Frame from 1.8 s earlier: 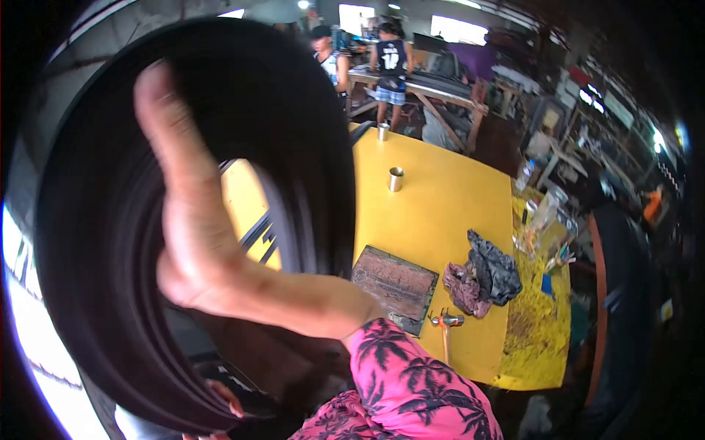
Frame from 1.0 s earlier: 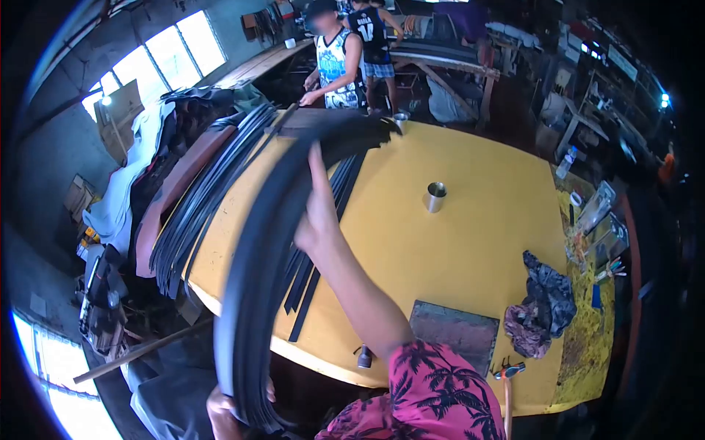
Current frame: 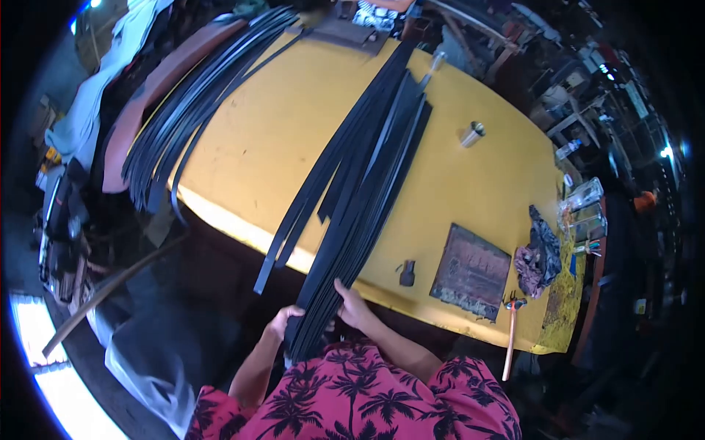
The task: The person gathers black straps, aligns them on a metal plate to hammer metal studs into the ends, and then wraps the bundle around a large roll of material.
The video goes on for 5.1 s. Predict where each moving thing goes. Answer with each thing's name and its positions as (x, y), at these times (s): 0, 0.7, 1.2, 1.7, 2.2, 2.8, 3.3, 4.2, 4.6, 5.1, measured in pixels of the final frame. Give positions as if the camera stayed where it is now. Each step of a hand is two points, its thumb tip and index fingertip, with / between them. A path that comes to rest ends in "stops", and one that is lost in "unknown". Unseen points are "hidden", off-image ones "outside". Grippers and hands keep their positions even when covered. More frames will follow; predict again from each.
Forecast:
large bundle of black straps: (361, 214) (358, 215) (366, 208) (370, 214) (379, 201) (386, 192) (382, 196) (370, 167) stops
small bunch of black straps: hidden hidden hidden hidden hidden hidden hidden (424, 222) (442, 282) (511, 279)
left hand: (301, 311)/(330, 317) (310, 317)/(319, 318) (315, 317)/(321, 316) (329, 314)/(332, 305) (337, 302)/(336, 293) (330, 293)/(325, 288) (330, 293)/(324, 285) (386, 276)/(394, 283) (445, 244)/(447, 254) unknown
right hand: (339, 280)/(327, 283) (316, 356)/(310, 348) (325, 337)/(318, 329) (351, 302)/(349, 293) (360, 299)/(360, 294) (361, 303)/(366, 294) (359, 301)/(364, 291) (380, 317)/(390, 308) (433, 412)/(443, 386) unknown

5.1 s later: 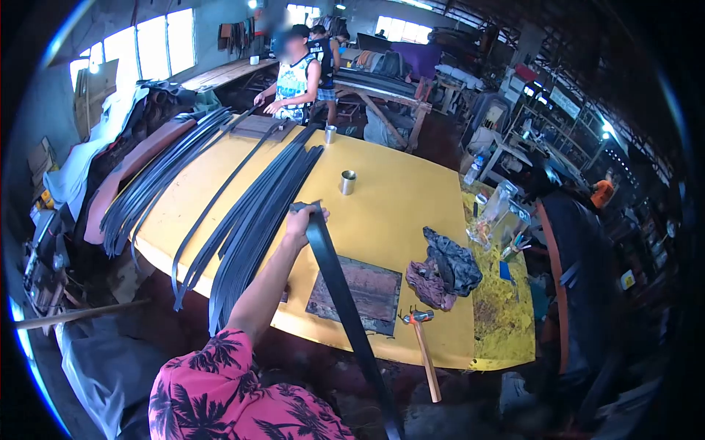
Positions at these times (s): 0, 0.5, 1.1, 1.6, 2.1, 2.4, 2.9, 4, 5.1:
small bunch of black straps: (332, 259) (380, 241) (380, 231) (375, 236) (377, 244) (376, 235) (373, 233) (371, 219) (374, 217)

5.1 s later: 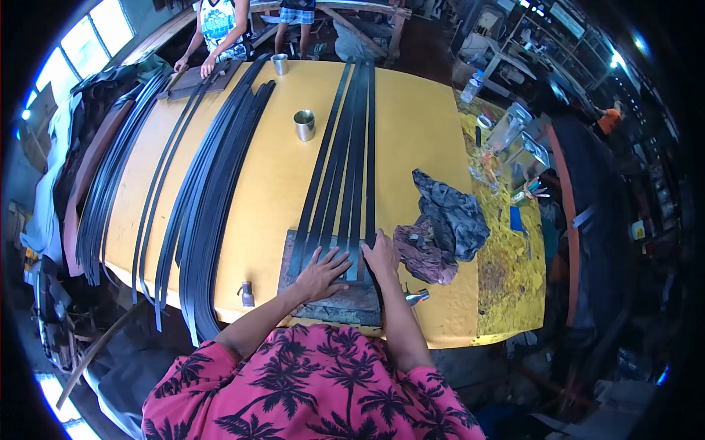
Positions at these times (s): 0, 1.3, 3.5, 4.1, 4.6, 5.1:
wooden-handled hammer: (415, 300) (415, 300) (380, 338) (344, 355) (325, 335) (324, 332)
small metal punch: (247, 294) (247, 294) (240, 294) (290, 342) (261, 284) (286, 261)
left hand: (346, 291)/(351, 260) (258, 283)/(245, 256) (249, 304)/(245, 299) (296, 335)/(297, 341) (259, 278)/(269, 281) (291, 265)/(295, 257)
right hand: (365, 244)/(379, 233) (420, 311)/(431, 311) (383, 343)/(399, 343) (350, 357)/(353, 364) (333, 340)/(333, 350) (336, 345)/(338, 354)

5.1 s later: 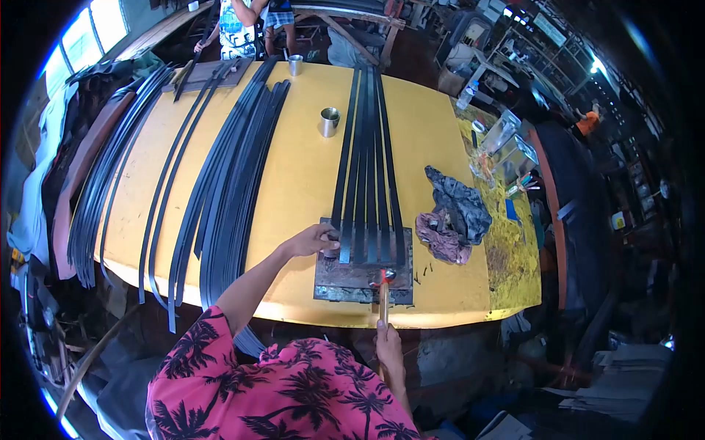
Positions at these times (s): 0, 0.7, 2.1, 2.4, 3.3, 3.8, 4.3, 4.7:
wooden-handled hammer: (383, 302) (383, 303) (376, 295) (351, 275) (377, 297) stops
small metal punch: (331, 243) (332, 243) (333, 250) (330, 253) (330, 264) (346, 248) stops
left hand: (338, 246)/(338, 240) (341, 249)/(337, 244) (335, 260)/(334, 250) (335, 262)/(334, 250) (339, 268)/(338, 263) (352, 255)/(348, 250) stops
right hand: (381, 322)/(380, 333) (380, 323)/(378, 333) (373, 315)/(375, 323) (348, 299)/(354, 305) (369, 317)/(373, 324) (378, 315)/(380, 324) stops

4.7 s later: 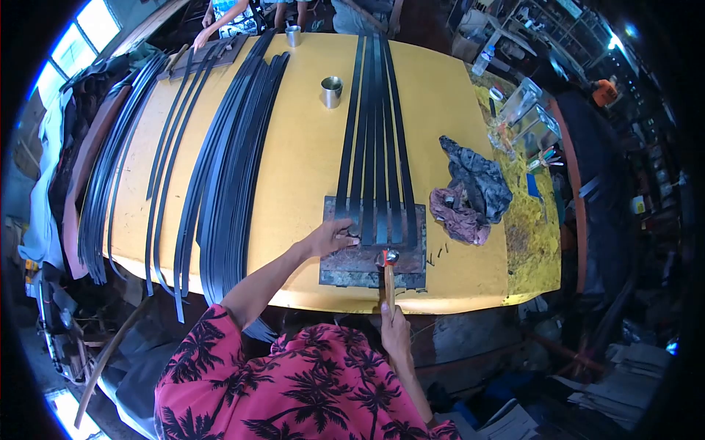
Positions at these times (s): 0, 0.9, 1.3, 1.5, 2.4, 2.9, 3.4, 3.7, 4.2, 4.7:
wooden-handled hammer: (389, 286) (398, 284) (404, 283) (405, 283) (420, 262) (396, 282) (417, 281) stops
small metal punch: (351, 234) (357, 254) (369, 231) (369, 231) (369, 239) (369, 244) (386, 230) (407, 284) (384, 229) (384, 229)
left hand: (356, 243)/(353, 235) (362, 257)/(361, 251) (377, 237)/(367, 233) (377, 238)/(366, 233) (373, 249)/(371, 233) (372, 253)/(370, 239) (395, 241)/(387, 234) (414, 289)/(413, 279) (390, 235)/(383, 230) (391, 238)/(382, 229)
right hand: (385, 305)/(388, 312) (392, 306)/(395, 315) (401, 302)/(403, 309) (401, 303)/(403, 309) (417, 296)/(415, 300) (393, 306)/(396, 312) (415, 298)/(414, 306) (404, 304)/(414, 308) (410, 301)/(414, 308) (411, 300)/(416, 309)

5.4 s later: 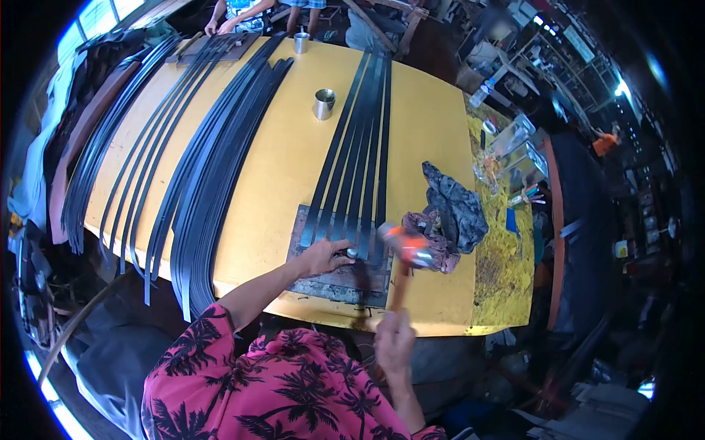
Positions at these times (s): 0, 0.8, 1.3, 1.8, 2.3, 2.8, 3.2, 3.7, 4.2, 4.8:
wooden-handled hammer: (400, 283) (382, 303) (385, 302) (384, 302) (384, 302) (383, 302) (391, 294) (380, 292) (412, 307) (414, 310)
small metal punch: (350, 253) (359, 255) (372, 307) (368, 245) (366, 246) (367, 247) (368, 254) (366, 259) (380, 254) (383, 250)
left hand: (353, 263)/(352, 247) (366, 266)/(360, 260) (376, 315)/(375, 306) (374, 254)/(365, 247) (371, 255)/(363, 247) (371, 256)/(363, 247) (370, 263)/(367, 250) (367, 267)/(365, 252) (386, 264)/(378, 257) (388, 260)/(381, 251)
right hand: (389, 317)/(386, 320) (377, 321)/(377, 331) (370, 325)/(375, 327) (370, 326)/(378, 329) (373, 324)/(379, 329) (374, 323)/(380, 329) (389, 317)/(389, 323) (383, 317)/(386, 318) (407, 322)/(406, 330) (410, 326)/(406, 335)

